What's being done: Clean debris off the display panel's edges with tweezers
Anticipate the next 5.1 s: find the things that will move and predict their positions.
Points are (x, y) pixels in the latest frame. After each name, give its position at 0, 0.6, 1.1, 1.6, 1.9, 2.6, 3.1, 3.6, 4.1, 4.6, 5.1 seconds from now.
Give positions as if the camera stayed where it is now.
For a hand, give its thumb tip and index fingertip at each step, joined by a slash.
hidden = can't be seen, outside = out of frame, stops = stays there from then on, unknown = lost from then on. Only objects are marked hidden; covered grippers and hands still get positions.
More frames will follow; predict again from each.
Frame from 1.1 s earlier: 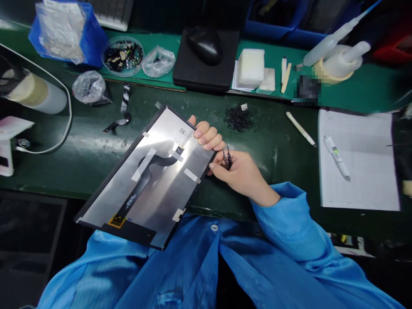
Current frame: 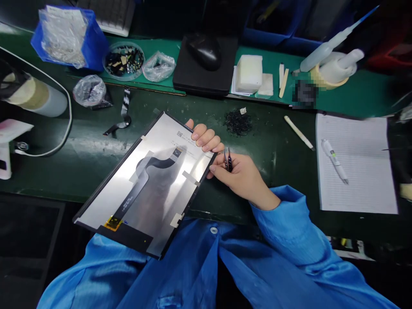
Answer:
silver-backed display panel: (148, 185) (147, 185) (150, 180) (144, 172) (145, 174) (185, 196) (202, 195) (209, 194) (222, 198) (216, 202) (202, 200)
metal tweezers: (229, 161) (229, 161) (227, 162) (230, 160) (231, 154) (252, 152) (237, 151) (274, 167) (274, 167) (274, 167) hidden
left hand: (188, 122)/(193, 139) (187, 119)/(193, 140) (189, 120)/(191, 139) (174, 107)/(182, 135) (166, 105)/(180, 135) (177, 109)/(186, 142) (192, 129)/(186, 146) (191, 125)/(205, 155) (195, 127)/(206, 160) (201, 125)/(209, 161) (195, 122)/(209, 159)
right hand: (210, 167)/(212, 175) (210, 167)/(212, 176) (212, 166)/(213, 176) (212, 164)/(213, 163) (232, 144)/(220, 155) (231, 149)/(224, 155) (227, 150)/(223, 148) (239, 151)/(231, 160) (245, 153)/(238, 158) (240, 157)/(232, 159) (233, 159)/(227, 154)

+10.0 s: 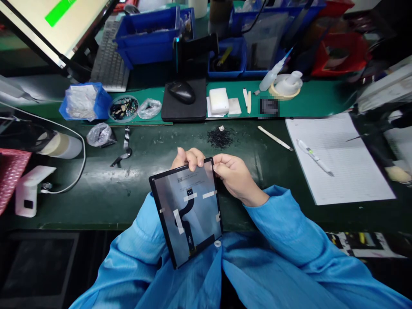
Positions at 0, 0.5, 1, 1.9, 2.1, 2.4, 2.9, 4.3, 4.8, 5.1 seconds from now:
silver-backed display panel: (187, 210) (187, 210) (186, 212) (186, 212) (187, 212) (186, 212) (188, 212) (157, 206) (156, 202) (155, 200)
metal tweezers: hidden hidden hidden hidden hidden hidden hidden (223, 168) (215, 163) (210, 164)
left hand: (177, 144)/(194, 173) (177, 145)/(194, 174) (178, 145)/(194, 174) (176, 145)/(194, 174) (176, 145)/(194, 174) (178, 147)/(194, 174) (178, 147)/(195, 174) (162, 139)/(167, 162) unknown
right hand: (213, 169)/(210, 167) (212, 169)/(210, 168) (213, 170)/(210, 168) (213, 171)/(209, 168) (213, 169)/(209, 167) (213, 170)/(209, 167) (213, 169)/(209, 167) (221, 169)/(223, 171) (211, 164)/(206, 163) (211, 166)/(205, 165)

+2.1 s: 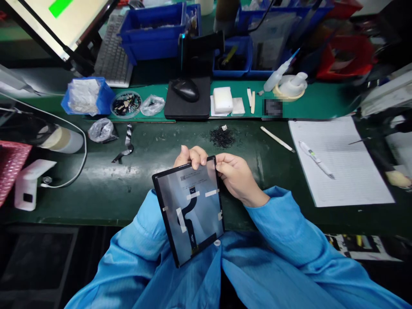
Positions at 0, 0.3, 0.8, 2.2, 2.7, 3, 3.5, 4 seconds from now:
silver-backed display panel: (189, 209) (188, 210) (190, 210) (159, 203) (157, 200) (157, 198) (157, 195) (157, 194)
metal tweezers: hidden hidden hidden (224, 167) (217, 161) (213, 163) stops
left hand: (180, 142)/(197, 172) (181, 144)/(197, 172) (181, 145)/(198, 172) (165, 136)/(169, 160) unknown
right hand: (215, 168)/(211, 166) (216, 169)/(212, 166) (215, 167)/(211, 166) (223, 168)/(225, 170) (214, 163)/(208, 161) stops

